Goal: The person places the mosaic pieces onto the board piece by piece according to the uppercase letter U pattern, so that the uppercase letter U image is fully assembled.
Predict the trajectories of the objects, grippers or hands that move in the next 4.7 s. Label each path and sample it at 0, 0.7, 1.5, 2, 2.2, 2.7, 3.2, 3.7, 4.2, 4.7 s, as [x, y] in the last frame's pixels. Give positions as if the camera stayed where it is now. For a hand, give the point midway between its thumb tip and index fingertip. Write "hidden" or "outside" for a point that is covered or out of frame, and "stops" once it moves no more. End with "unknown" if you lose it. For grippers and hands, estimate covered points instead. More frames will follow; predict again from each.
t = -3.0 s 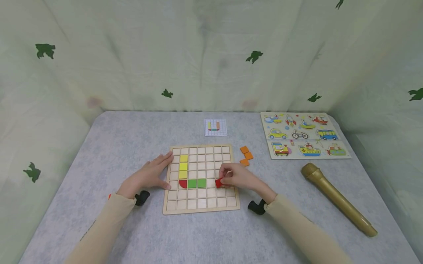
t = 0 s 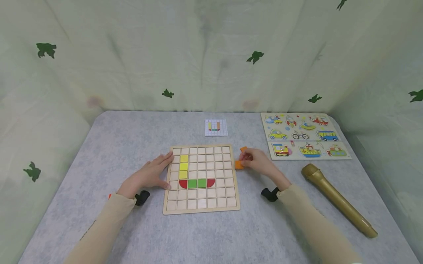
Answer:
orange square tile: [239, 165] [214, 172] stops
orange square tile: [248, 156] [248, 156] [248, 156] [248, 156] [248, 156] [248, 156] [246, 157] [245, 158] [243, 159] [222, 163]
right hand: [234, 162] [209, 169] [207, 171] [216, 165] [228, 161] [242, 154] [241, 157] [240, 160] [236, 158] [215, 160]

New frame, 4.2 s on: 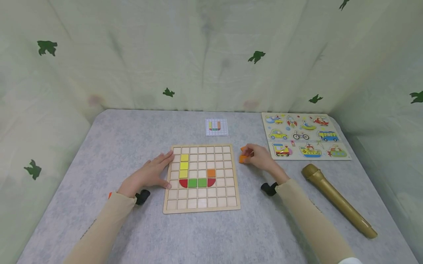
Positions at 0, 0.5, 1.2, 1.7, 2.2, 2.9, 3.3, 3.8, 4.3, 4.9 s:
orange square tile: [243, 158] [222, 162] [211, 165] stops
orange square tile: [245, 150] [245, 150] [245, 150] [245, 150] [245, 150] [245, 150] [245, 151] [226, 154] [213, 157] hidden
right hand: [237, 158] [216, 160] [205, 162] [208, 160] [232, 149] [240, 148] [240, 149] [222, 151] [207, 154] unknown

